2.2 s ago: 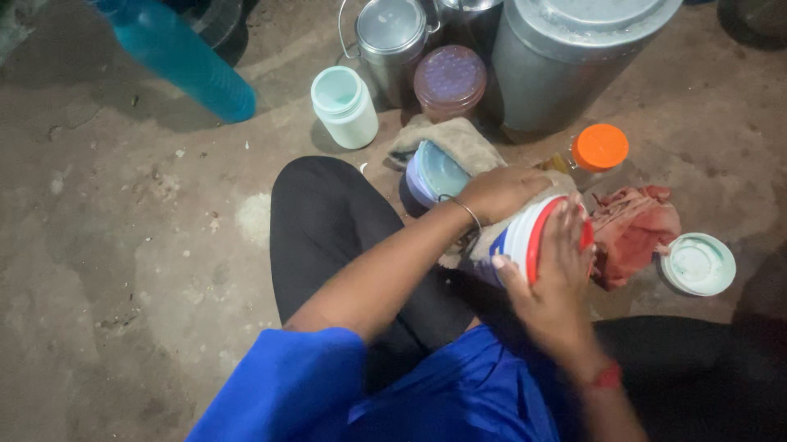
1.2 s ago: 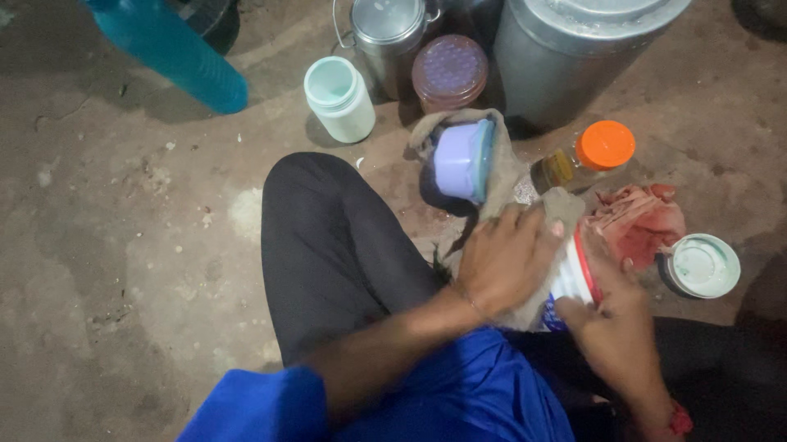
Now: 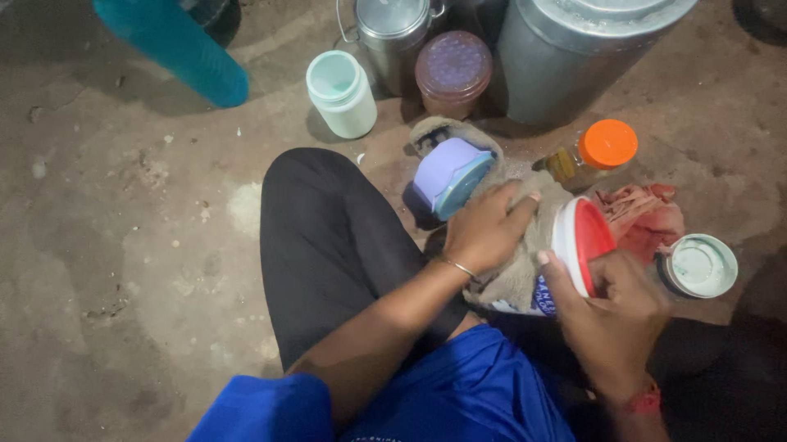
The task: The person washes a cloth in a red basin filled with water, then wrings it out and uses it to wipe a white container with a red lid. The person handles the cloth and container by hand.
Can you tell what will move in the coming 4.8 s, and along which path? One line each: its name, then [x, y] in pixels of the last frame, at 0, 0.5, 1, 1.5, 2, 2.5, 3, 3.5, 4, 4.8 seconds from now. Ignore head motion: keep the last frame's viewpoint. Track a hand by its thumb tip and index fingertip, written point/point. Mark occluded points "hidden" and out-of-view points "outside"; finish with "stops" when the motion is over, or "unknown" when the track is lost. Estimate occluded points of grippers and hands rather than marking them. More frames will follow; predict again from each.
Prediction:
white container with red lid: [563, 255] [575, 242] [571, 239] [559, 259] [565, 268] [565, 268] [565, 268] [565, 268] [572, 284] [579, 269]
beige cloth: [516, 239] [501, 224] [486, 226] [526, 142] [524, 125] [555, 204] [516, 223] [561, 232] [539, 237] [579, 266]
left hand: [528, 200]/[519, 189] [506, 182]/[510, 183] [499, 176]/[461, 206] [517, 139]/[515, 134] [499, 124]/[513, 102] [575, 232]/[592, 209] [514, 148]/[536, 159] [579, 167]/[576, 159] [588, 302]/[621, 274] [583, 292]/[606, 238]
right hand: [550, 261]/[589, 287] [552, 269]/[592, 302] [580, 257]/[613, 291] [549, 249]/[577, 217] [490, 225]/[486, 187] [645, 242]/[601, 172] [505, 354]/[503, 231] [629, 267]/[650, 246] [625, 280]/[618, 253] [625, 276]/[619, 256]

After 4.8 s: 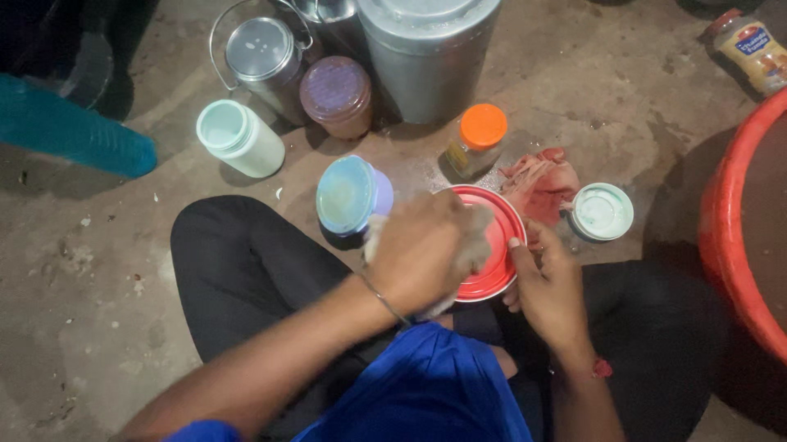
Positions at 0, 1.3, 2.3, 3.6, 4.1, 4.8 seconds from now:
white container with red lid: [482, 246] [463, 244] [459, 295] [470, 293] [469, 301] [465, 295]
beige cloth: [457, 246] [403, 263] [411, 248] [417, 270] [375, 253] [372, 259]
left hand: [467, 268]/[472, 214] [405, 255]/[418, 240] [406, 243]/[412, 206] [445, 212]/[446, 211] [444, 279]/[460, 255] [464, 236]/[461, 232]
right hand: [514, 242]/[510, 225] [511, 235]/[517, 234] [484, 270]/[458, 262] [488, 248]/[477, 224] [501, 236]/[485, 215] [498, 232]/[486, 230]

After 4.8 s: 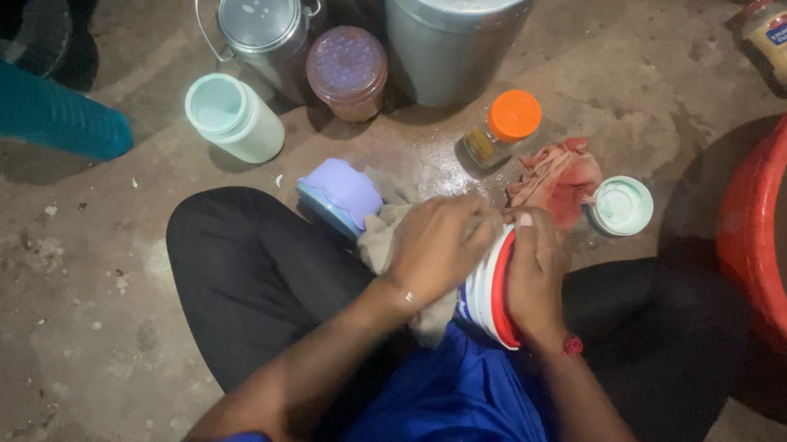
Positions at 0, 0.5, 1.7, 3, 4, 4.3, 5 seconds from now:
white container with red lid: [486, 285] [493, 270] [514, 231] [626, 292] outside outside hidden
beige cloth: [393, 246] [402, 233] [424, 249] [479, 264] [683, 289] [525, 208] [382, 145]
left hand: [496, 225]/[490, 221] [492, 261]/[485, 257] [528, 322]/[534, 309] [507, 186]/[484, 193] [773, 135]/[719, 192] [494, 133]/[505, 139] [343, 134]/[373, 112]
right hand: [528, 222]/[511, 218] [543, 211]/[522, 213] [566, 186]/[537, 189] [673, 351]/[783, 270] [638, 367]/[727, 297] [567, 226]/[560, 173] [435, 246]/[442, 201]

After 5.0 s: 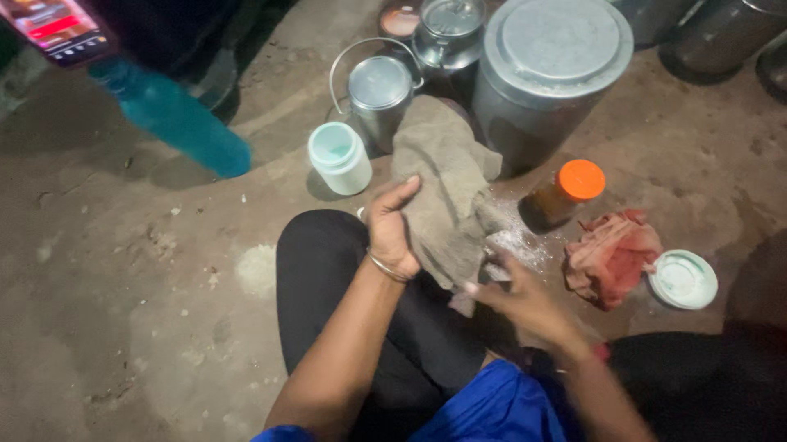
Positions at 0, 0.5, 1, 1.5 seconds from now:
beige cloth: [443, 190] [449, 187] [467, 217] [510, 240]
clear jar with orange lid: [566, 193] [566, 193] [559, 203] [547, 284]
left hand: [413, 179]/[438, 164] [452, 185]/[433, 153] [458, 197]/[442, 194] [508, 213]/[521, 187]
right hand: [476, 285]/[484, 246] [550, 238]/[566, 223] [540, 227]/[583, 194] [560, 271]/[539, 244]

